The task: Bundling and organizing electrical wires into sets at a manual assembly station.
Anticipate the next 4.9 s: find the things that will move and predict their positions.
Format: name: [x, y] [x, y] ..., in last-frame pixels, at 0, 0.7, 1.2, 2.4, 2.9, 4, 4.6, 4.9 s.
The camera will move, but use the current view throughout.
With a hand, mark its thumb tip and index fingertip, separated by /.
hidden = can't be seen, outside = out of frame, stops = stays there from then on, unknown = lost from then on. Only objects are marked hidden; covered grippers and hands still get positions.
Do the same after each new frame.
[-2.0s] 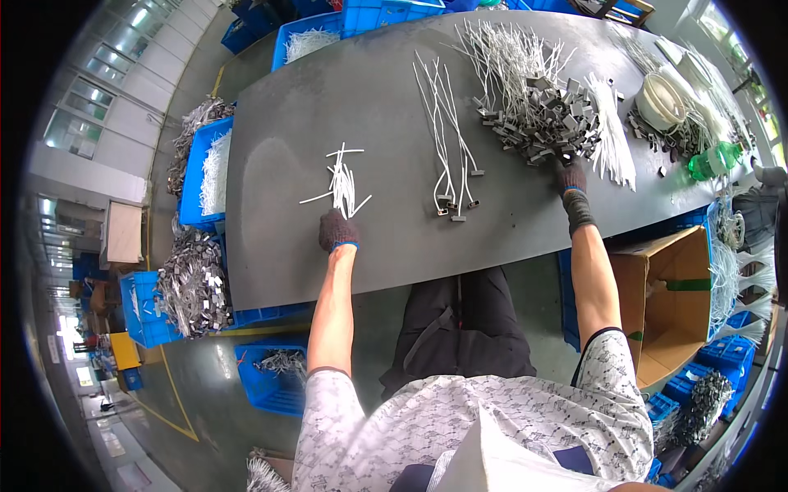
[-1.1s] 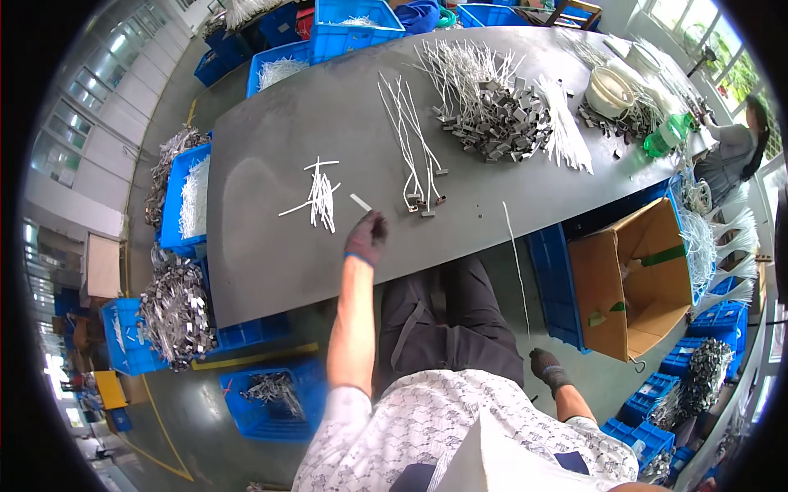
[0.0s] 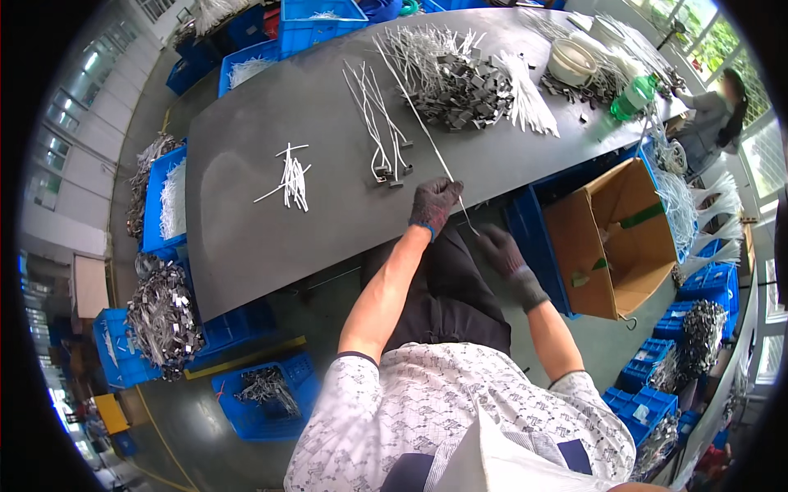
white wire with metal end: [425, 130] [415, 104] hidden hidden hidden hidden hidden hidden
short white sleeve: [447, 171] [431, 147] hidden hidden hidden hidden hidden hidden
white wire with metal end: hidden hidden hidden [461, 215] [467, 215] [417, 112] hidden hidden
short white sleeve: hidden hidden hidden [397, 150] [416, 146] [446, 187] hidden hidden
left hand: [460, 185]/[457, 195] [433, 159]/[440, 169] [314, 199]/[308, 202] [420, 160]/[422, 160] [421, 149]/[424, 155] [455, 208]/[457, 207] [364, 170]/[363, 172] [321, 187]/[316, 190]
right hand: [480, 238]/[480, 237] [473, 161]/[480, 148] [481, 133]/[488, 137] [506, 275]/[506, 272] [507, 290]/[509, 289] [460, 211]/[456, 202] [471, 111]/[484, 110] [476, 123]/[479, 133]

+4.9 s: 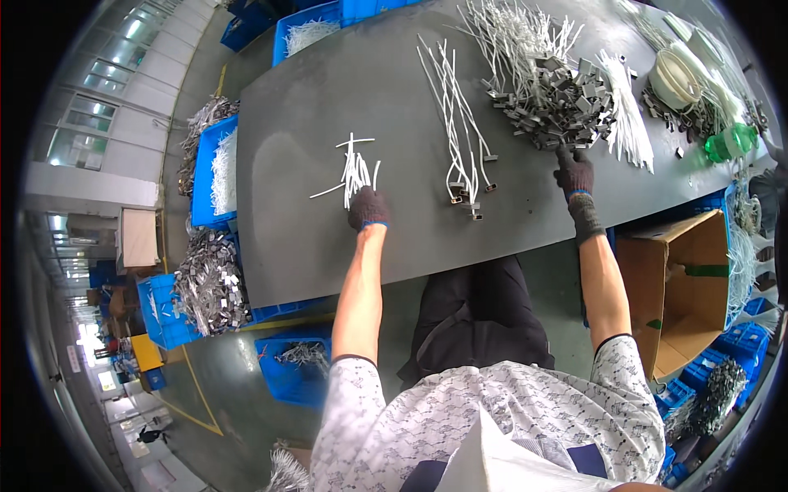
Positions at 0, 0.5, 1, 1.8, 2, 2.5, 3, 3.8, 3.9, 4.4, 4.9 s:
white wire with metal end: hidden [572, 228] [519, 240] [481, 126] [463, 127] [432, 119] stops
short white sleeve: hidden hidden [448, 158] [512, 212] [504, 214] hidden hidden hidden hidden hidden hidden
white wire with metal end: hidden hidden hidden hidden hidden hidden [566, 162] [516, 234] [519, 241] [524, 243] [484, 129]
short white sleeve: hidden hidden hidden hidden hidden hidden hidden [431, 163] [415, 163] [435, 166] [525, 223]
left hand: [376, 195]/[371, 196] [387, 194]/[384, 204] [479, 165]/[482, 165] [527, 234]/[521, 242] [523, 237]/[515, 240] [409, 192]/[407, 196] [387, 208]/[378, 213] [459, 175]/[461, 175] [444, 172]/[446, 174] [456, 182]/[455, 184] [534, 246]/[532, 249]
right hand: [559, 146]/[560, 155] [575, 320]/[576, 320] [562, 305]/[560, 299] [535, 262]/[532, 247] [523, 235]/[527, 218] [545, 140]/[560, 119] [560, 204]/[562, 203] [556, 311]/[554, 306] [561, 315]/[561, 312] [563, 329]/[564, 327] [533, 265]/[542, 245]

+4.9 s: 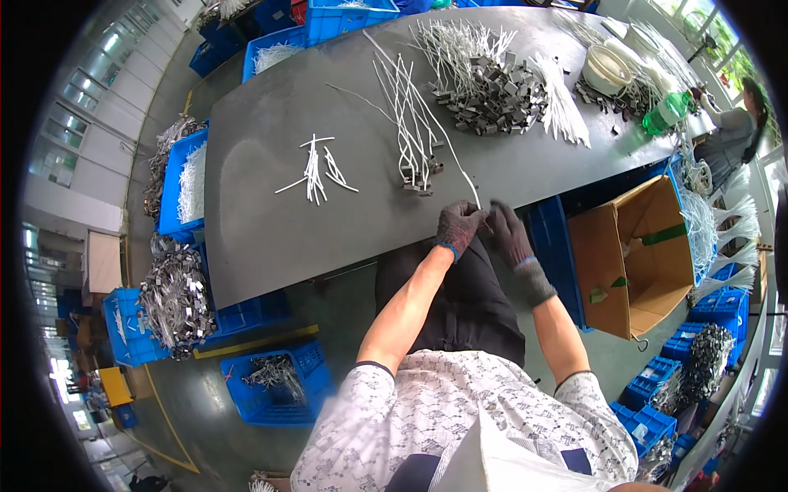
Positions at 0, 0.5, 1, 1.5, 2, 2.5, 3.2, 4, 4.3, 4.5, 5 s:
white wire with metal end: [430, 112] [414, 110] hidden hidden hidden hidden hidden hidden hidden hidden hidden
short white sleeve: [473, 191] [429, 158] hidden hidden hidden hidden hidden hidden hidden hidden hidden
white wire with metal end: hidden hidden hidden [495, 165] [491, 194] [477, 214] [429, 103] hidden hidden hidden hidden
short white sleeve: hidden hidden [340, 183] [328, 188] [402, 156] [388, 131] [462, 193] hidden hidden hidden hidden
white wire with metal end: hidden hidden hidden hidden hidden hidden hidden hidden [508, 131] [513, 162] [556, 249]
short white sleeve: hidden hidden hidden hidden hidden hidden hidden hidden hidden [343, 158] [381, 165]
left hand: [484, 210]/[482, 215] [437, 172]/[439, 182] [358, 186]/[353, 194] [345, 202]/[345, 210] [425, 169]/[426, 169] [417, 149]/[422, 152] [482, 211]/[480, 215] [368, 152]/[362, 162] [357, 163]/[348, 172] [361, 169]/[352, 175] [387, 173]/[388, 175]
right hand: [485, 229]/[491, 208] [470, 162]/[477, 149] [483, 128]/[492, 120] [495, 241]/[495, 243] [517, 295]/[518, 293] [517, 296]/[518, 296] [485, 209]/[473, 213] [500, 126]/[509, 127] [517, 166]/[513, 169] [512, 195]/[507, 197] [546, 350]/[547, 350]

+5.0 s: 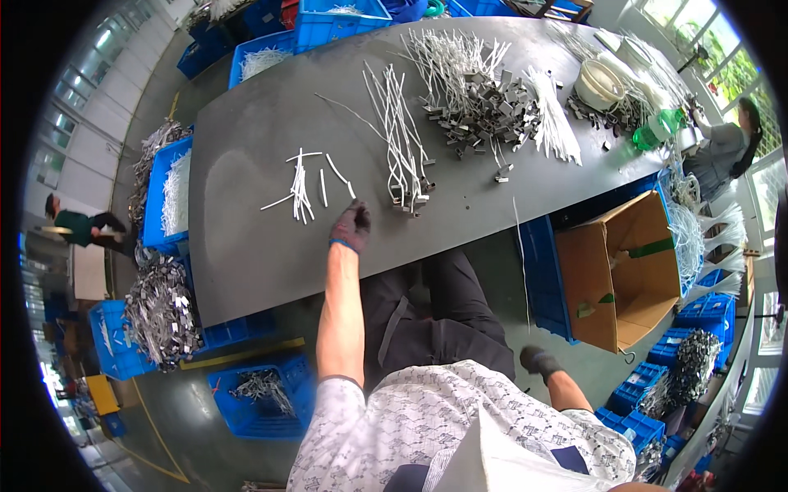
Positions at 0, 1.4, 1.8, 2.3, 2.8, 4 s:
white wire with metal end: [523, 264] [352, 134] [381, 126] [344, 144] stops
short white sleeve: [351, 192] [436, 220] [422, 205] [358, 188] stops
white wire with metal end: hidden hidden hidden [477, 154] [488, 164] [455, 244]
short white sleeve: [335, 167] [335, 167] [335, 167] [312, 169] [343, 176] hidden
left hand: [356, 199]/[357, 201] [454, 237]/[456, 240] [440, 217]/[435, 222] [326, 182]/[316, 189] [347, 192]/[347, 196] [407, 182]/[409, 185]
right hand: [519, 359]/[520, 358] [454, 251]/[456, 232] [441, 218]/[439, 213] [480, 175]/[488, 167] [503, 197]/[507, 195] [495, 318]/[493, 318]

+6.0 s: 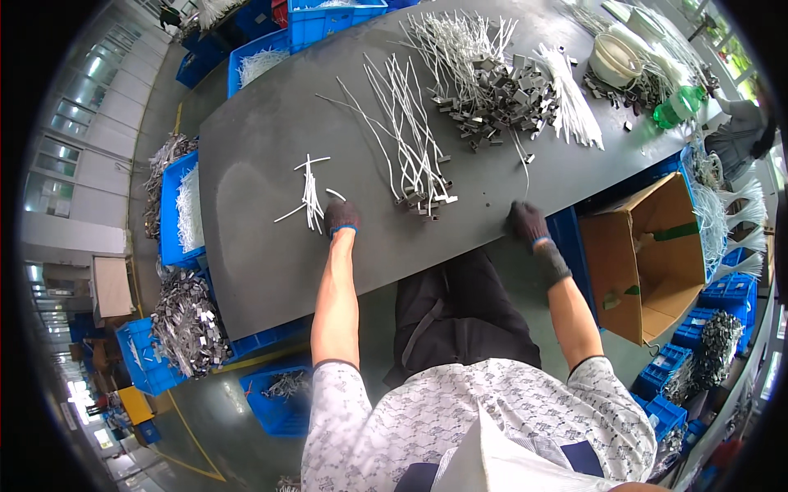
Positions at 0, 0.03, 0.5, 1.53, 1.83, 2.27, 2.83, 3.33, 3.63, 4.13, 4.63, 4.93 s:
white wire with metal end: [522, 160] [526, 172] [520, 230] [524, 214] [485, 219] [445, 244] [423, 135] hidden hidden hidden hidden hidden
short white sleeve: [336, 194] [336, 196] [366, 195] [472, 196] [441, 202] [414, 208] [480, 217] hidden hidden hidden hidden hidden
white wire with metal end: hidden hidden hidden hidden hidden hidden hidden [515, 139] [510, 144] [541, 234] [485, 237] [490, 241]
short white sleeve: hidden hidden hidden hidden hidden hidden hidden hidden hidden [347, 199] [373, 170] [436, 190]
left hand: [352, 202]/[348, 208] [352, 203]/[350, 209] [427, 191]/[425, 189] [487, 211]/[489, 218] [442, 199]/[450, 194] [395, 181]/[402, 183] [492, 235]/[487, 236] [397, 195]/[394, 198] [327, 222]/[323, 228] [361, 211]/[361, 214] [410, 168]/[416, 173] [443, 189]/[449, 199]
right hand: [514, 208]/[515, 212] [512, 217]/[509, 220] [541, 325]/[542, 324] [507, 252]/[504, 247] [497, 268]/[493, 275] [525, 322]/[519, 330] [488, 258]/[487, 232] [511, 168]/[524, 157] [511, 166]/[518, 166] [553, 333]/[553, 331] [533, 305]/[533, 302] [532, 313]/[532, 312]

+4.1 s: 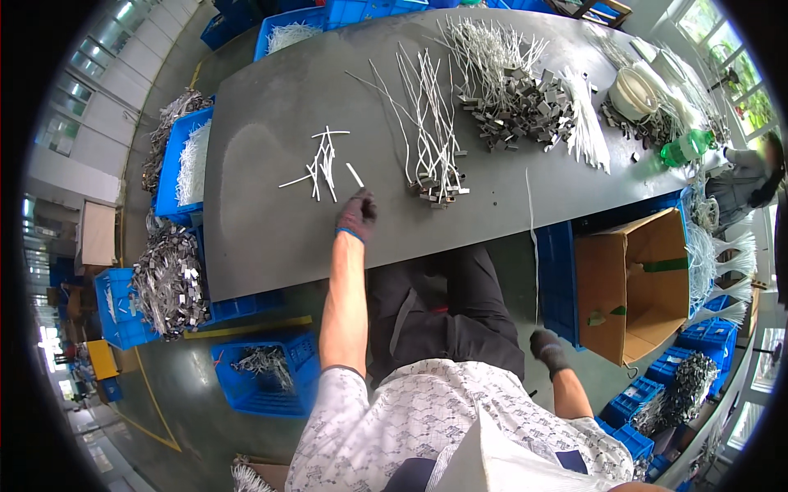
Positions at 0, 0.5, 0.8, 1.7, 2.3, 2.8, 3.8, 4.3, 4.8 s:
white wire with metal end: [534, 244] [482, 236] [486, 241] [442, 204] [468, 211] [439, 135] hidden hidden hidden
short white sleeve: [355, 176] [392, 147] [450, 177] [423, 184] [469, 211] [451, 183] hidden hidden hidden
white wire with metal end: hidden hidden hidden hidden hidden hidden hidden [520, 217] [485, 229]
short white sleeve: [330, 133] [330, 133] [330, 133] [330, 133] [330, 133] [330, 133] [359, 150] [380, 190] [432, 166]
left hand: [366, 189]/[365, 193] [428, 152]/[433, 158] [458, 177]/[460, 188] [415, 169]/[420, 170] [460, 190]/[463, 193] [461, 204]/[459, 212] [363, 168]/[355, 172] [380, 204]/[379, 208] [448, 167]/[453, 171]
right hand: [533, 341]/[533, 339] [520, 309]/[519, 306] [517, 317]/[517, 316] [518, 302]/[512, 313] [507, 288]/[505, 292] [484, 183]/[489, 176] [501, 153]/[511, 156] [513, 303]/[513, 303] [517, 303]/[517, 302]

